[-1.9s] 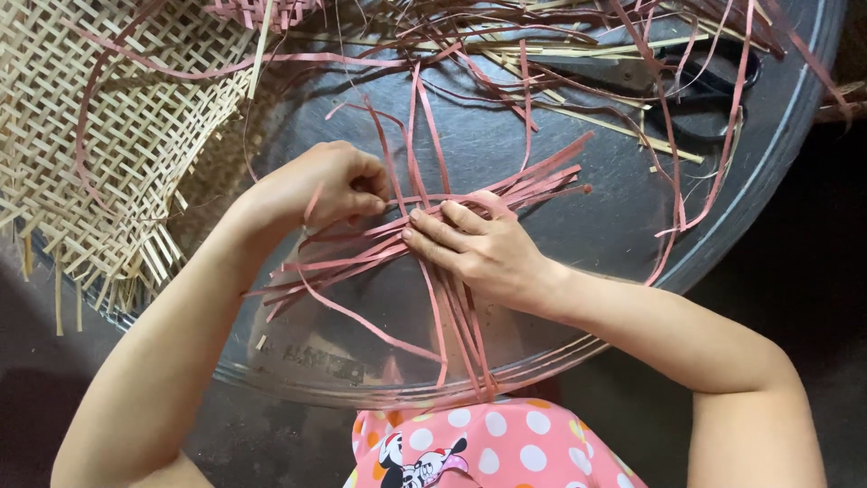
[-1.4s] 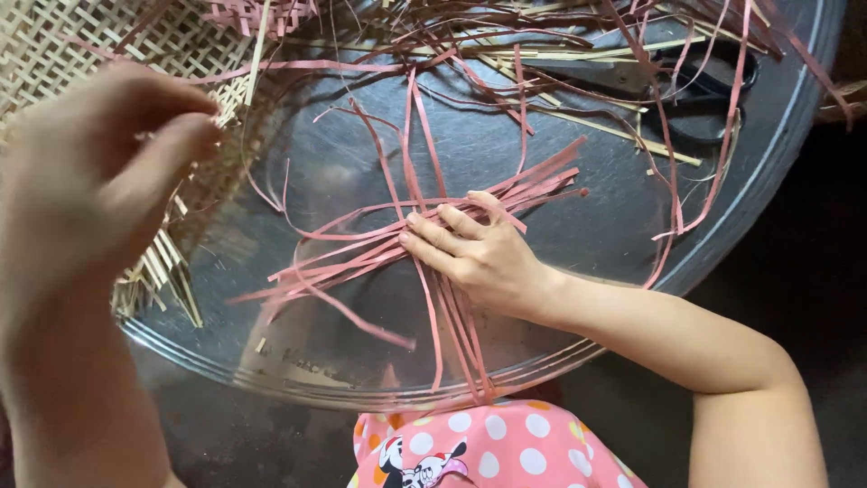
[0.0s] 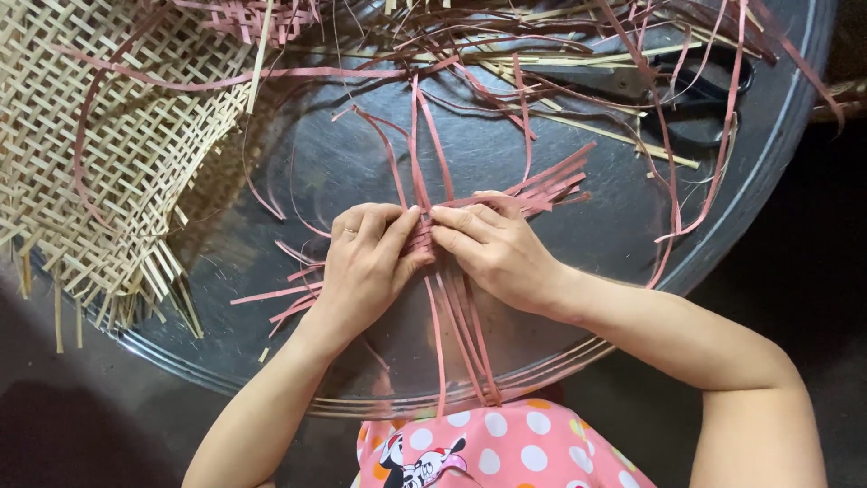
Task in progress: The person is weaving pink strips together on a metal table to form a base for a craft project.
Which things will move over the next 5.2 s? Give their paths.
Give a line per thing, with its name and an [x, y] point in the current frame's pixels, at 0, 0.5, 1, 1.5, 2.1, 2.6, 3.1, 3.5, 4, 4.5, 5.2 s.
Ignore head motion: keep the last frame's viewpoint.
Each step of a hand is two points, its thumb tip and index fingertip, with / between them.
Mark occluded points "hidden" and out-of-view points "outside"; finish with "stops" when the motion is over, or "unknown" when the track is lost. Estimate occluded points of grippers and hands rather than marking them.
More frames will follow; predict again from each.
thin pink strip: [406, 213] [408, 216] [428, 208] [424, 210] [419, 212] hidden hidden hidden hidden hidden hidden
left hand: [431, 252]/[417, 212] [428, 251]/[417, 212] [432, 250]/[418, 211] [432, 249]/[418, 210] [429, 252]/[418, 214] [427, 250]/[417, 215] [427, 250]/[417, 217] [426, 252]/[417, 218] [403, 263]/[411, 231] [402, 270]/[403, 247] [418, 258]/[398, 239]
right hand: [448, 243]/[431, 231] [519, 197]/[510, 183] [549, 166]/[541, 156] [565, 166]/[547, 164] [472, 244]/[466, 203] [457, 241]/[443, 211] [451, 239]/[436, 218] [446, 237]/[439, 221] stops

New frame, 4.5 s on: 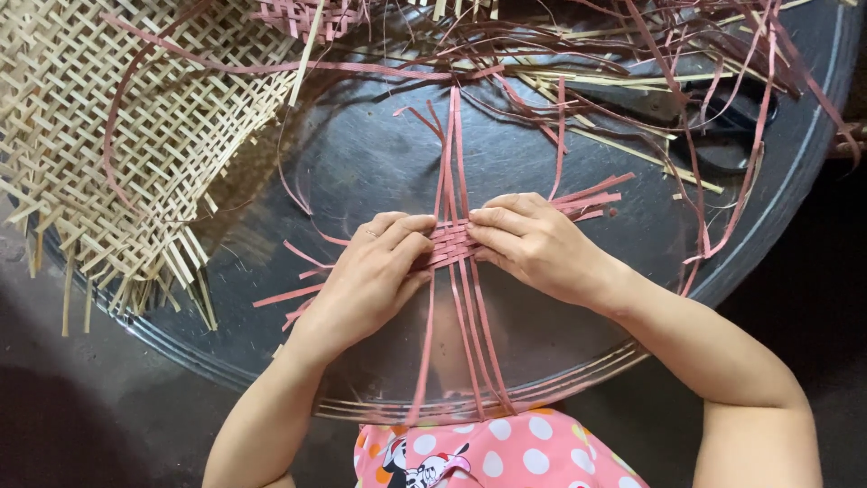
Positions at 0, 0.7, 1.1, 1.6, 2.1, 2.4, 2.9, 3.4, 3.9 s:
left hand: [430, 275]/[433, 252] [446, 264]/[428, 244] [446, 261]/[433, 231] [454, 259]/[442, 228] [460, 257]/[437, 236] [456, 260]/[441, 226] [457, 257]/[442, 222] [448, 247]/[433, 219] [444, 247]/[443, 219]

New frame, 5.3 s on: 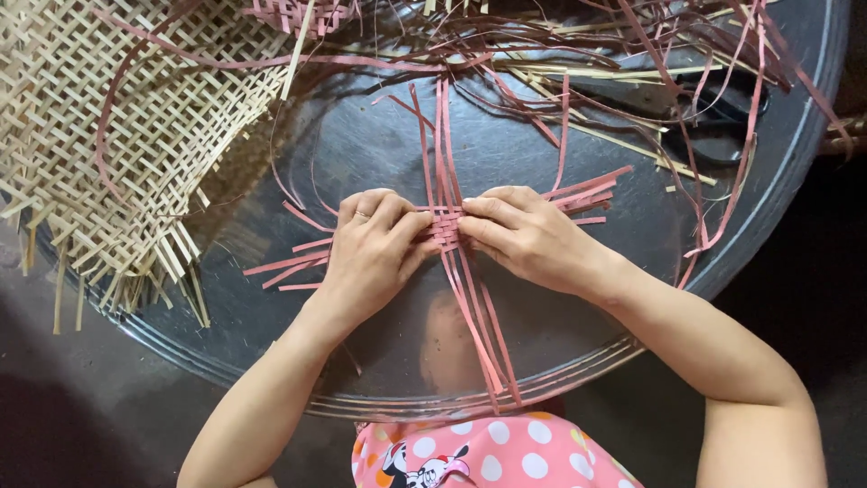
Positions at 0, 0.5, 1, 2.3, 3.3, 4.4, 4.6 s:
left hand: [441, 240]/[434, 218] [437, 244]/[435, 205] [437, 245]/[435, 215] [446, 247]/[441, 227] [441, 247]/[435, 237] [457, 297]/[465, 277] [460, 308]/[469, 294]
right hand: [466, 236]/[454, 223] [466, 238]/[450, 213] [472, 241]/[439, 210] [469, 240]/[441, 217] [472, 241]/[456, 228] [468, 253]/[436, 238] [470, 251]/[436, 238]

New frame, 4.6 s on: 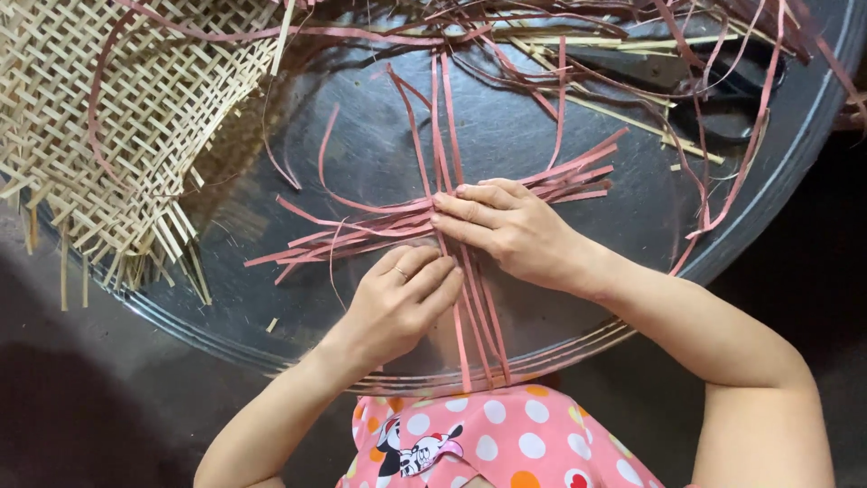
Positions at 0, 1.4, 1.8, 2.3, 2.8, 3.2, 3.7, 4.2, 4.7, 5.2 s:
left hand: [454, 289]/[463, 275] [438, 206]/[427, 217] [444, 224]/[431, 221] [446, 223]/[428, 224] [440, 221]/[430, 226] [438, 222]/[431, 226] [436, 222]/[434, 224] [434, 221]/[429, 221] [511, 101]/[506, 104] [513, 46]/[511, 34]
right hand: [467, 231]/[431, 219] [475, 223]/[449, 214] [483, 230]/[462, 218] [479, 223]/[470, 215] [475, 221]/[470, 218] [473, 223]/[469, 220] [466, 230]/[446, 223] [467, 233]/[431, 220] stops

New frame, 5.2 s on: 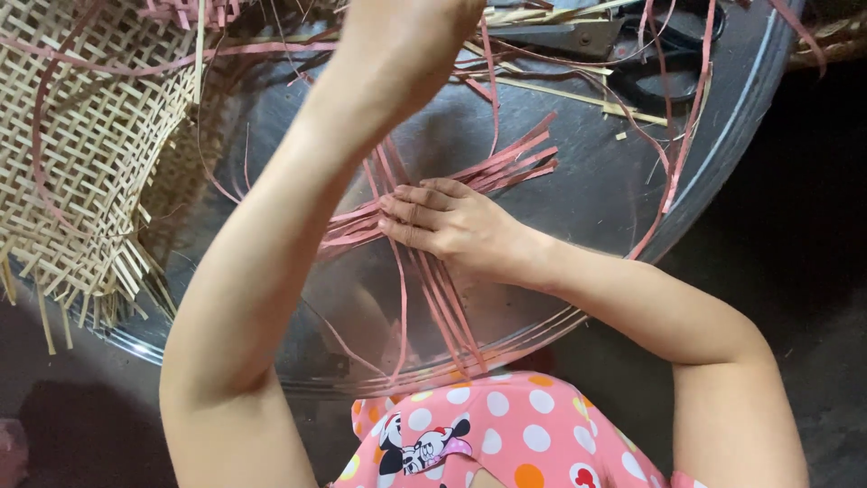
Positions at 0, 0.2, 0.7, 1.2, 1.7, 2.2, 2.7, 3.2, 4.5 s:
long pink strip: hidden hidden hidden hidden [239, 201] [123, 278] [120, 252] [144, 255] [161, 265]
left hand: [435, 39]/[431, 27] [417, 38]/[414, 28] [345, 75]/[347, 70] [325, 124]/[335, 120] [264, 211]/[280, 207] [303, 207]/[330, 196] [305, 197]/[317, 193] [323, 166]/[335, 167] [347, 178]/[354, 179]

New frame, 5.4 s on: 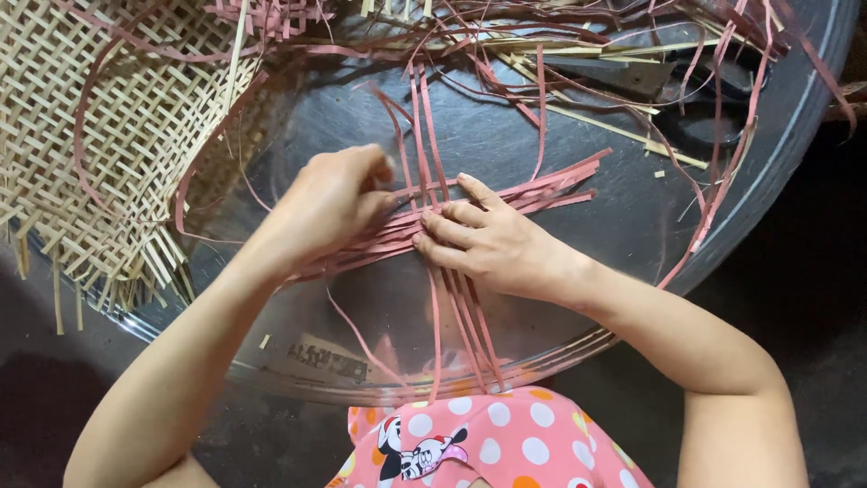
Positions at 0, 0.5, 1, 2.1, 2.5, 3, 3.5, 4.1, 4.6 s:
long pink strip: [233, 241] [276, 247] [280, 233] [313, 216] [359, 210] [376, 209] [402, 202] [408, 204] [412, 210]
left hand: [387, 200]/[388, 184] [398, 202]/[400, 193] [363, 203]/[378, 196] [391, 206]/[392, 202] [396, 206]/[402, 202] [377, 213]/[377, 215] [401, 199]/[401, 210] [395, 200]/[403, 212] [432, 244]/[411, 221]
right hand: [457, 242]/[421, 241] [457, 246]/[418, 241] [455, 243]/[420, 242] [448, 246]/[422, 241] [447, 247]/[423, 243] [449, 249]/[421, 242] [458, 248]/[421, 242] [448, 249]/[418, 244] [441, 256]/[424, 245]

